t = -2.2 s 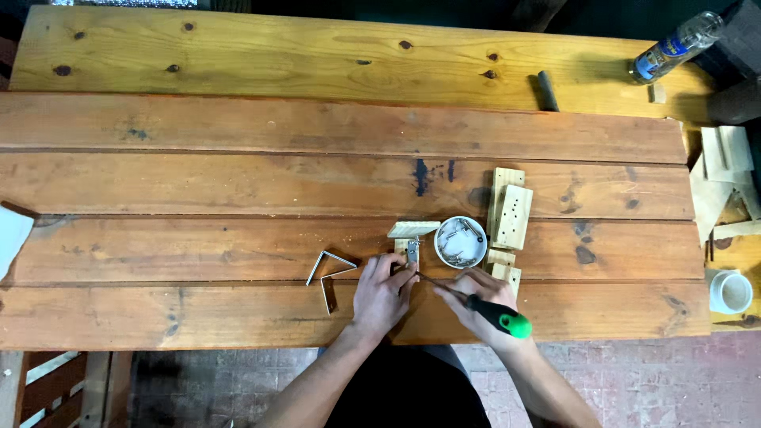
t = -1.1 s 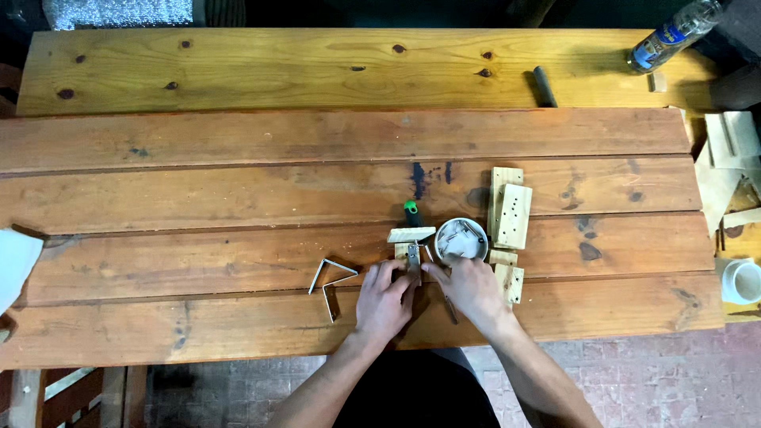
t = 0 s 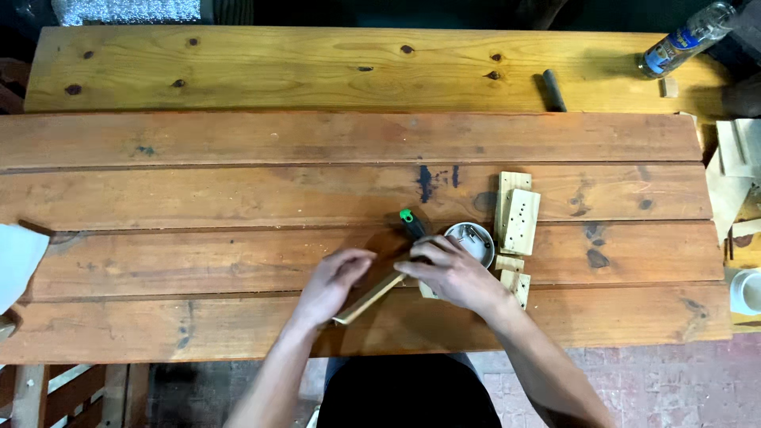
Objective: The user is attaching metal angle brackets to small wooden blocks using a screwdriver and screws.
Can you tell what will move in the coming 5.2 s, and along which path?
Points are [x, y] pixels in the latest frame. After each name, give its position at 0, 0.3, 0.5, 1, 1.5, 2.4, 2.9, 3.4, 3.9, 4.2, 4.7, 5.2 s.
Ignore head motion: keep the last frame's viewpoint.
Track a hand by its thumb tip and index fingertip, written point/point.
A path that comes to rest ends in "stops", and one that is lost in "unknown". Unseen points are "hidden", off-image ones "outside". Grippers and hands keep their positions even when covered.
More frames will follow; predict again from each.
L-shaped wooden assembly with bracket: [383, 289] [402, 277] [411, 267] [399, 268] [306, 254] [273, 251] stops
rectangular wooden block with many holes: [521, 221] [521, 221] [521, 221] [521, 221] [521, 221] [521, 221] [521, 221] [515, 239] [428, 288] [404, 298] stops
left hand: [365, 258]/[374, 254] [412, 296]/[402, 275] [407, 296]/[404, 275] [392, 298]/[389, 275] [300, 287]/[297, 262] [320, 283]/[317, 259] [499, 286]/[499, 261] [515, 272]/[508, 254] [424, 315]/[416, 294] [394, 326]/[394, 304] [467, 319]/[472, 303] [513, 319]/[509, 292]
right hand: [417, 272]/[401, 267] [411, 280]/[402, 266] [420, 283]/[423, 247] [427, 277]/[426, 265] [333, 254]/[333, 242] [375, 254]/[378, 238] [516, 278]/[525, 265] [527, 272]/[535, 270] [452, 320]/[451, 300] [420, 331]/[420, 314] [493, 321]/[489, 313] [533, 312]/[534, 301]

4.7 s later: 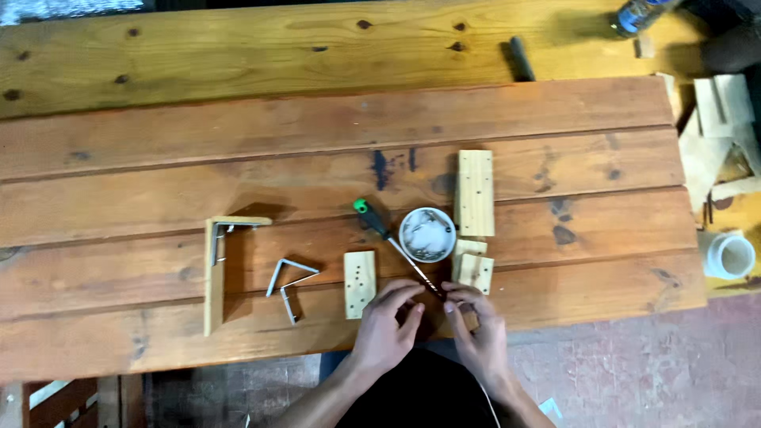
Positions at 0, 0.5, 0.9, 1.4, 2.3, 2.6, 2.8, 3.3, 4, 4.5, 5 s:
rectangular wooden block with many holes: [360, 284] [360, 284] [360, 284] [352, 287] [362, 296] [372, 302] [366, 310] [365, 295] [354, 291] [350, 296] [350, 296]
small square wooden block: [474, 273] [471, 273] [381, 259] [323, 245] [323, 245] [323, 245] [323, 245] [323, 245] [323, 245] [327, 242] [351, 240]
metal angle bracket: [285, 292] [285, 292] [285, 292] [299, 298] [326, 310] [347, 288] [359, 289] [381, 277] [369, 274] [368, 272] [362, 275]
left hand: [418, 304]/[423, 287] [466, 301]/[463, 273] [372, 293]/[364, 264] [298, 295]/[289, 277] [316, 285]/[313, 277] [345, 266]/[346, 267] [361, 267]/[364, 267] [384, 336]/[377, 315] [365, 321]/[361, 299] [336, 269]/[321, 236] [344, 261]/[338, 239]
right hand: [447, 304]/[443, 296] [488, 291]/[491, 280] [402, 281]/[403, 270] [349, 269]/[344, 259] [368, 304]/[380, 271] [375, 298]/[398, 287] [381, 278]/[381, 259] [384, 263]/[383, 255] [371, 255]/[375, 251] [371, 256]/[369, 251] [375, 250]/[372, 231]

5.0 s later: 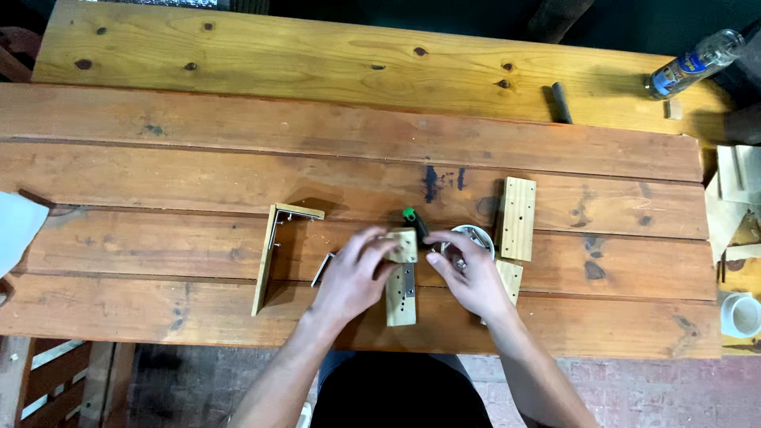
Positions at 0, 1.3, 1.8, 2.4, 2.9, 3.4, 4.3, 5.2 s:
small square wooden block: [401, 245] [410, 229] [412, 239] [398, 244] [403, 250] [399, 252] [402, 251] [404, 262]
left hand: [389, 264]/[391, 241] [396, 239]/[393, 218] [403, 238]/[405, 211] [400, 259]/[393, 238] [398, 261]/[401, 244] [412, 268]/[399, 237] [407, 267]/[399, 250] [408, 305]/[408, 296]
right hand: [427, 257]/[426, 238] [422, 241]/[424, 245] [425, 246]/[431, 233] [414, 242]/[411, 231] [416, 260]/[417, 242] [418, 255]/[413, 244] [418, 255]/[415, 239] [417, 264]/[416, 251]

